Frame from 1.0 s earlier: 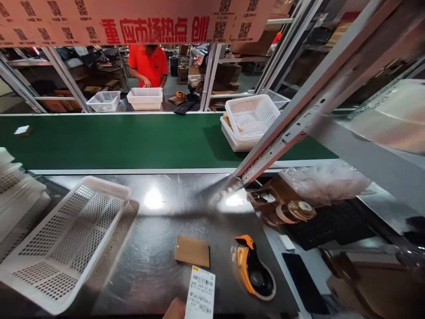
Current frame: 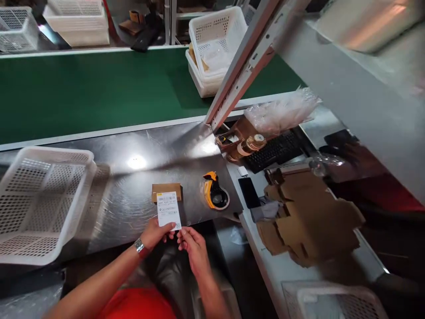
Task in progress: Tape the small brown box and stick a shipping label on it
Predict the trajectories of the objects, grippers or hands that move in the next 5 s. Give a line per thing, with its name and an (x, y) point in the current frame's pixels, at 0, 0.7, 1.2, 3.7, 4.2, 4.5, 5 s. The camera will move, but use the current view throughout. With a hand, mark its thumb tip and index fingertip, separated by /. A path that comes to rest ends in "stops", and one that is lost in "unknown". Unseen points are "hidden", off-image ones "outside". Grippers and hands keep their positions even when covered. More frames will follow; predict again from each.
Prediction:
small brown cardboard box: (167, 191) (167, 191) (167, 191) (167, 191) (170, 186) (161, 180) (161, 178)
white shipping label: (169, 211) (169, 211) (170, 212) hidden hidden hidden (162, 185)

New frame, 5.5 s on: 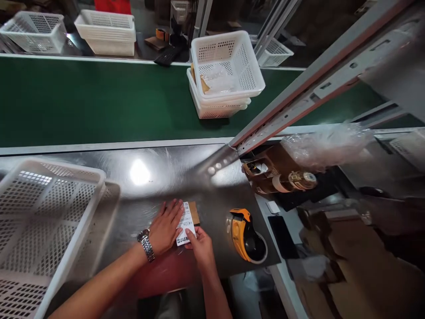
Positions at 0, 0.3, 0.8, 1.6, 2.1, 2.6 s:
small brown cardboard box: (185, 215) (185, 215) (188, 216) (191, 210) stops
white shipping label: (185, 224) (184, 223) (187, 220) (187, 210) stops
left hand: (180, 226)/(185, 207) (182, 228)/(184, 208) (187, 224)/(185, 204) (191, 216)/(186, 197) (193, 224)/(186, 197) (181, 224)/(184, 195)
right hand: (186, 227)/(186, 230) (188, 227)/(185, 231) (189, 226)/(184, 229) (193, 220)/(193, 228) (196, 219)/(196, 224) (203, 215)/(200, 222)

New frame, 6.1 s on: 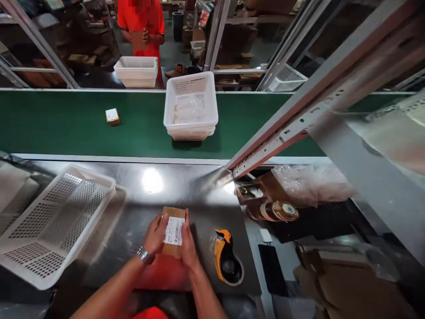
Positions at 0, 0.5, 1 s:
small brown cardboard box: (173, 232) (149, 225) (143, 233)
white shipping label: (173, 230) (149, 222) (145, 231)
right hand: (185, 225)/(182, 211) (171, 242)/(173, 223) (147, 241)/(157, 219)

